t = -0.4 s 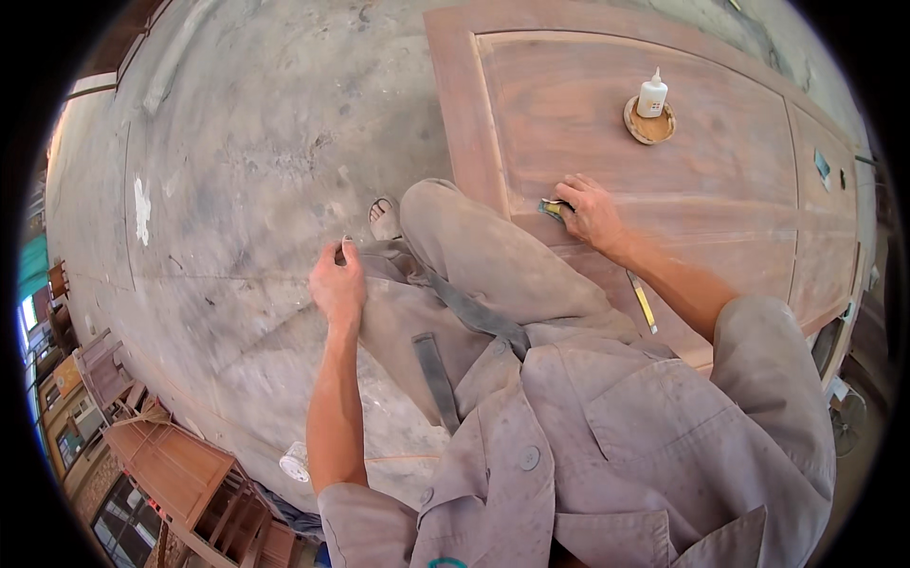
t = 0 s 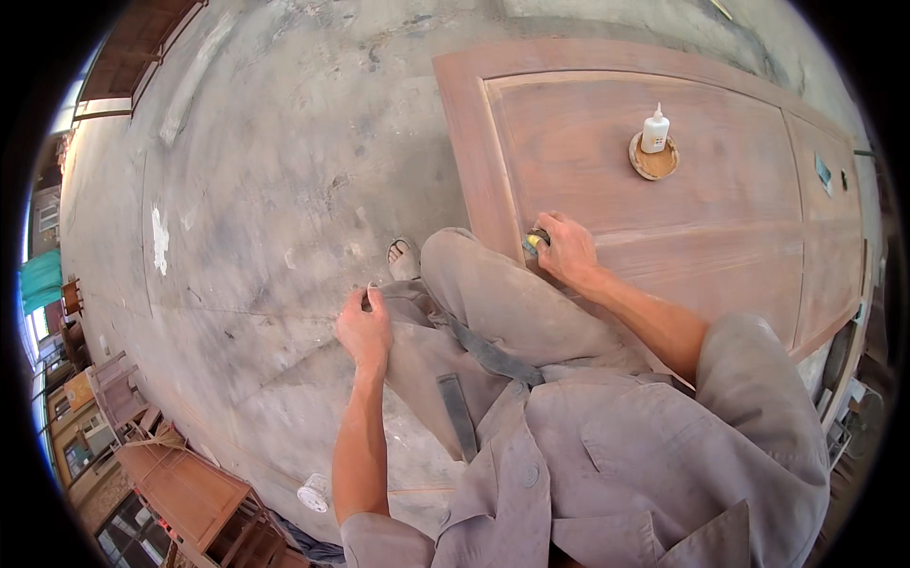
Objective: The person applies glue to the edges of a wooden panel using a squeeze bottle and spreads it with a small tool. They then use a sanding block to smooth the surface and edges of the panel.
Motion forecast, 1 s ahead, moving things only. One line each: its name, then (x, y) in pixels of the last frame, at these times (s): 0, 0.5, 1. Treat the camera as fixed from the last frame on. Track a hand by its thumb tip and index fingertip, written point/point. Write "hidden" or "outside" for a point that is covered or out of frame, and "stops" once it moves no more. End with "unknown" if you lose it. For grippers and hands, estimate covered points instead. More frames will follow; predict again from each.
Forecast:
yellow and blue-green sanding block: (535, 241) (505, 94) (513, 135)
right hand: (538, 237)/(539, 226) (499, 81)/(504, 75) (512, 126)/(511, 119)

